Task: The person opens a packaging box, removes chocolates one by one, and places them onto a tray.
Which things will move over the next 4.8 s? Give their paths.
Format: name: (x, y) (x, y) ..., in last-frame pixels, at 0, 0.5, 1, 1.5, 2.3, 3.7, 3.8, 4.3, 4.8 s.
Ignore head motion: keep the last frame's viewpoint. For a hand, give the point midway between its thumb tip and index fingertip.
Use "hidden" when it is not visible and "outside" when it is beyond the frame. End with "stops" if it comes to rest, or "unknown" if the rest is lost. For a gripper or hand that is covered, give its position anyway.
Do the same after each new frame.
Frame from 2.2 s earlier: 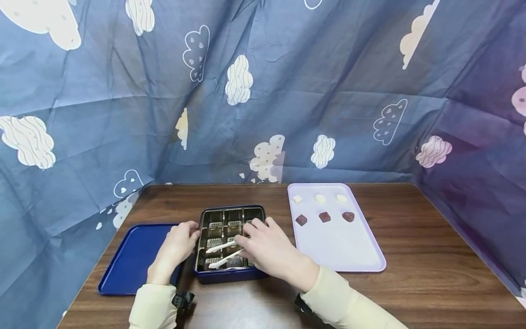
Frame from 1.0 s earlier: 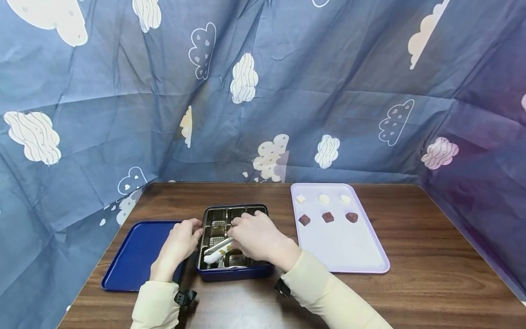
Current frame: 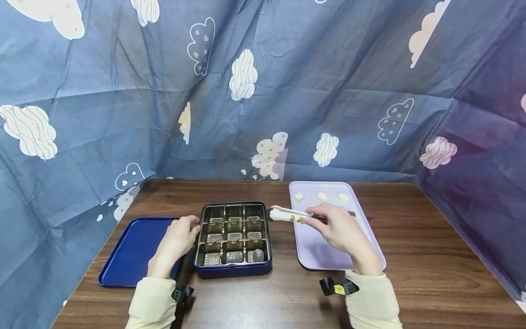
white tongs: (294, 217) (324, 227) (333, 243) (333, 248) (332, 250) (276, 232) (271, 234) (246, 246) (242, 246)
dark chocolate: (273, 212) (300, 221) (309, 238) (309, 246) (309, 247) hidden hidden hidden hidden
right hand: (312, 219) (342, 230) (350, 247) (350, 253) (349, 255) (295, 233) (290, 232) (267, 243) (260, 238)

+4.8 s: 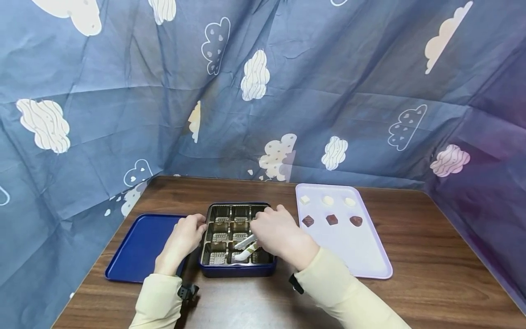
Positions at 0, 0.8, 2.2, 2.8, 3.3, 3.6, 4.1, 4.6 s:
white tongs: (249, 247) (247, 245) (342, 243) (360, 246) (360, 248) (363, 248) (373, 243) (333, 234)
dark chocolate: (239, 255) (237, 250) (323, 245) (342, 248) stops
right hand: (267, 240) (267, 240) (369, 245) (391, 247) (389, 249) (393, 248) (399, 244) (359, 229)

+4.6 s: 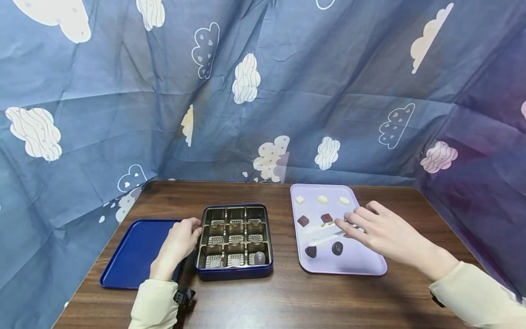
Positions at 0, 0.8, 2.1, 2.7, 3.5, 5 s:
white tongs: (326, 233) (275, 242) (259, 253) (283, 239) (362, 239) (387, 248)
dark chocolate: (260, 258) (260, 258) (256, 257) (273, 245) (346, 243) (361, 245)
right hand: (351, 227) (296, 229) (274, 240) (308, 232) (385, 240) (409, 249)

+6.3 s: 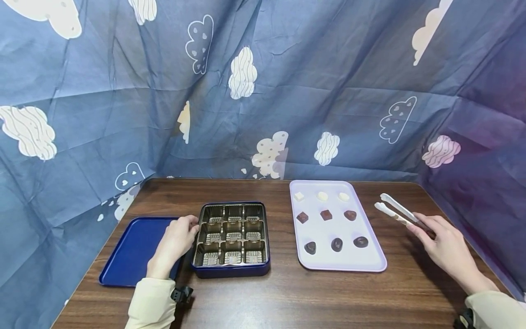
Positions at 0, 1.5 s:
white tongs: (399, 212) (407, 224)
right hand: (421, 221) (425, 236)

